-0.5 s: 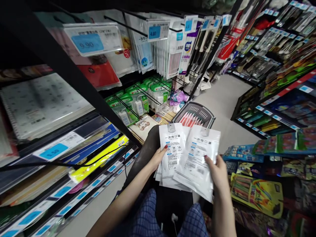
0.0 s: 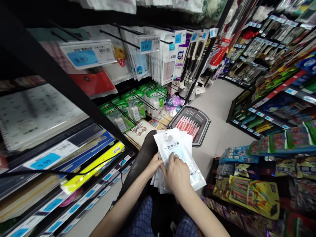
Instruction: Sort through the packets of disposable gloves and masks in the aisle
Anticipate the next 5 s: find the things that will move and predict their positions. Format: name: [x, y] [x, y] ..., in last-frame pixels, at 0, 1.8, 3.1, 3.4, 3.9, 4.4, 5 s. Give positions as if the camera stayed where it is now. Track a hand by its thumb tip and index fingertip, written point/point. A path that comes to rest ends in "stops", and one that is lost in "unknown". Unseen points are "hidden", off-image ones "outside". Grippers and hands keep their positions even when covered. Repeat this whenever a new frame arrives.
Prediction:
stack of white disposable mask packets: [170, 165] [168, 161] [161, 169] [166, 165] [168, 164] [164, 165] [164, 163]
white disposable mask packet: hidden hidden [177, 160] [188, 158] [186, 157] [182, 161] [182, 160]
right hand: [167, 163]/[170, 155] [179, 163]/[182, 156] [189, 159]/[188, 165] [198, 161]/[199, 167] [187, 160]/[184, 162] [181, 161]/[192, 155] [183, 161]/[193, 156]

